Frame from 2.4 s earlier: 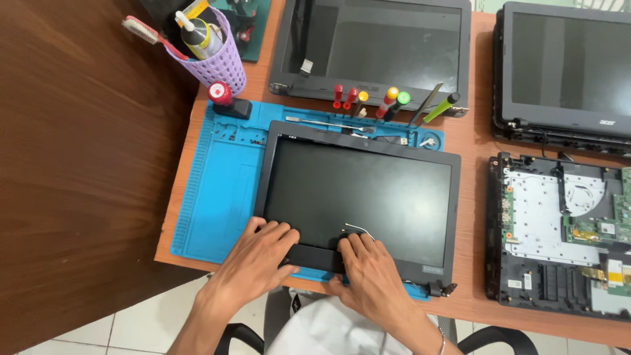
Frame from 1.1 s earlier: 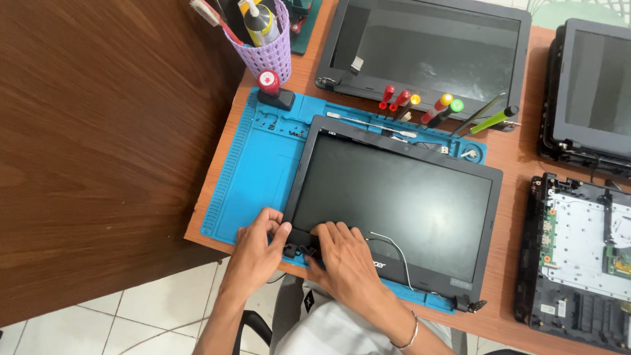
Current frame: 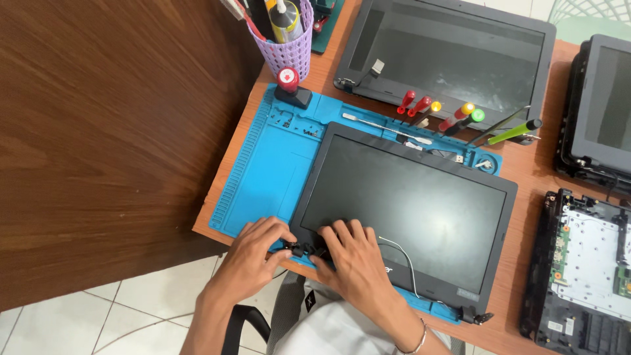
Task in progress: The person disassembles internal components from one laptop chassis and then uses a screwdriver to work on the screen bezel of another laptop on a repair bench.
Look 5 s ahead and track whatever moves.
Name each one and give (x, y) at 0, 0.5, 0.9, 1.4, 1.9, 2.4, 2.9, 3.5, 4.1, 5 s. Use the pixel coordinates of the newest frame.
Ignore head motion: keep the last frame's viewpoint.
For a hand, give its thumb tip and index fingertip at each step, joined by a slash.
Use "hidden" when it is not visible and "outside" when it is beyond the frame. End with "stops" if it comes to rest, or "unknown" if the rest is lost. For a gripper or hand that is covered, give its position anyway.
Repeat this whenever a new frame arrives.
left hand: (289, 254)/(289, 243) (287, 250)/(287, 246) (282, 249)/(285, 252) (282, 256)/(286, 250) (286, 261)/(282, 262) (306, 267)/(312, 227) (304, 274)/(311, 262) (329, 272)/(336, 249) (389, 298)/(395, 266) (434, 314)/(440, 284)
right hand: (316, 260)/(323, 237) (315, 260)/(325, 243) (314, 260)/(325, 242) (314, 261)/(324, 241) (314, 260)/(323, 239) (316, 267)/(326, 237) (331, 271)/(326, 237) (372, 293)/(381, 268) (443, 319)/(442, 282) (455, 326)/(469, 294)

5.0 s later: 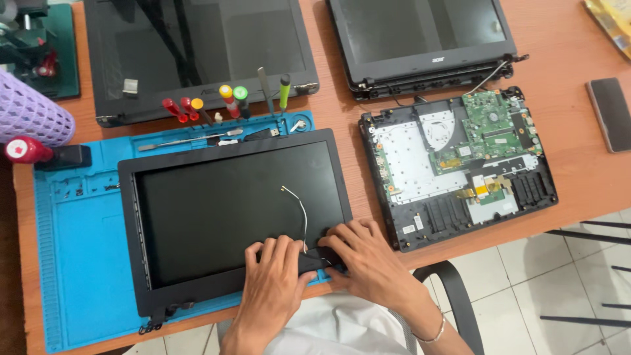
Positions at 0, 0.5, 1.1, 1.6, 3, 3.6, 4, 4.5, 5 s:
left hand: (313, 276)/(302, 248) (319, 278)/(307, 250) (319, 278)/(309, 249) (342, 272)/(335, 242) (339, 275)/(340, 265) (345, 271)/(348, 239) (342, 265)/(349, 240) stops
right hand: (328, 275)/(324, 243) (331, 275)/(324, 247) (340, 279)/(327, 246) (372, 255)/(361, 229) (370, 252)/(360, 224) (364, 263)/(356, 224) (369, 261)/(358, 243) (366, 262)/(362, 249) (366, 265)/(366, 259)

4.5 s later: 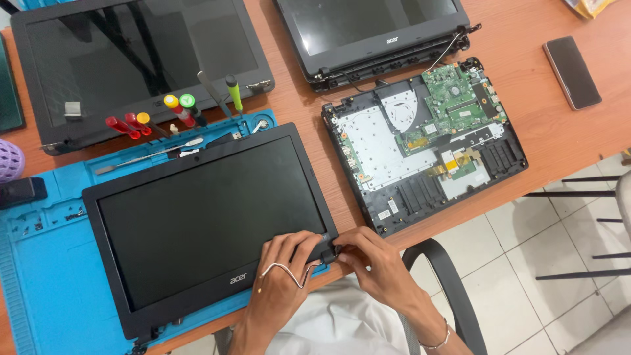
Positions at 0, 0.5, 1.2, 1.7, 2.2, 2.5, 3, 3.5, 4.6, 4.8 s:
black Acer screen bezel: (209, 226) (212, 227) (210, 231) (215, 232) (214, 232) (214, 233) (212, 234) (206, 229) (200, 209) (189, 205)
left hand: (319, 264)/(319, 236) (316, 266)/(317, 238) (313, 272)/(314, 240) (309, 280)/(308, 248) (280, 291)/(269, 261) (280, 297)/(269, 262) (273, 295)/(265, 265) (268, 289)/(263, 262) (91, 279)/(75, 271) (66, 288)/(46, 276)
right hand: (343, 256)/(338, 243) (344, 259)/(343, 253) (346, 273)/(345, 254) (331, 250)/(336, 205) (302, 201)/(320, 187) (295, 171)/(314, 171) (289, 163)/(309, 170) (282, 159)/(300, 154) (313, 186)/(311, 138) (316, 180)/(317, 137)

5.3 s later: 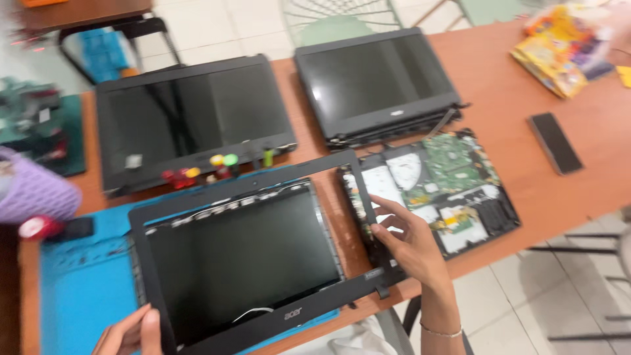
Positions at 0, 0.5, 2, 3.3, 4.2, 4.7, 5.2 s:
black Acer screen bezel: (266, 254) (374, 228) (423, 206) (422, 202) (429, 212) stops
left hand: (150, 312)/(147, 311) (273, 263)/(266, 263) (351, 238)/(337, 224) (353, 242)/(338, 216) (201, 285)/(209, 297) (135, 320)/(120, 311) (133, 308)/(125, 304)
right hand: (371, 229)/(370, 198) (485, 215)/(486, 197) (515, 176)/(498, 171) (529, 183)/(512, 172) (387, 250)/(380, 221) (314, 272)/(329, 231) (322, 265)/(321, 228)

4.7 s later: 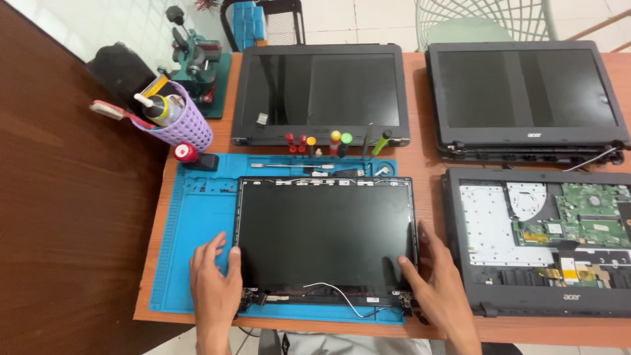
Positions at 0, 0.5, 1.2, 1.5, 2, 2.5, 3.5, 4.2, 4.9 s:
laptop lid with LCD panel and antenna wire: (325, 240) (323, 238) (313, 226) (309, 230) (312, 229) (310, 228) (303, 229) stops
left hand: (235, 247)/(223, 236) (235, 237)/(228, 232) (231, 230)/(222, 223) (229, 231)/(221, 224) (228, 229)/(221, 222) (228, 229)/(218, 221) (385, 135)/(385, 118) (390, 130)/(382, 118) (383, 125)/(385, 111)
right hand: (401, 258)/(424, 224) (410, 255)/(418, 218) (400, 244)/(406, 209) (400, 244)/(405, 210) (398, 244)/(406, 211) (397, 245)/(407, 212) (389, 188)/(408, 161) stops

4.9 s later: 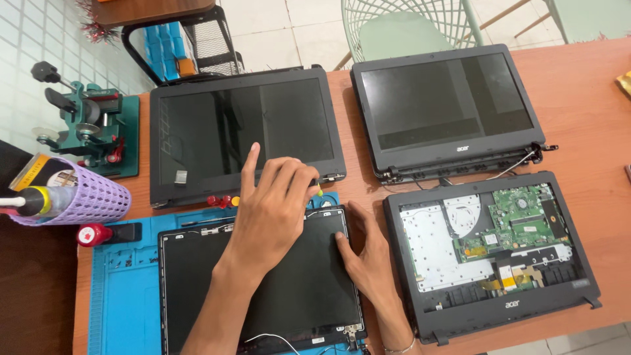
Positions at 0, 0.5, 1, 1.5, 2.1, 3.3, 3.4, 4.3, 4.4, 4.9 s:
lime green screwdriver with black cap: (315, 189) (308, 216) (321, 214) (332, 204) (331, 202) hidden hidden hidden hidden hidden
left hand: (314, 188)/(313, 175) (308, 211)/(308, 196) (335, 205)/(331, 195) (342, 200)/(338, 190) (340, 194)/(339, 182) (335, 193)/(335, 187) (335, 197)/(335, 189) (330, 209)/(327, 207) (328, 209)/(326, 208) (335, 212)/(333, 210)

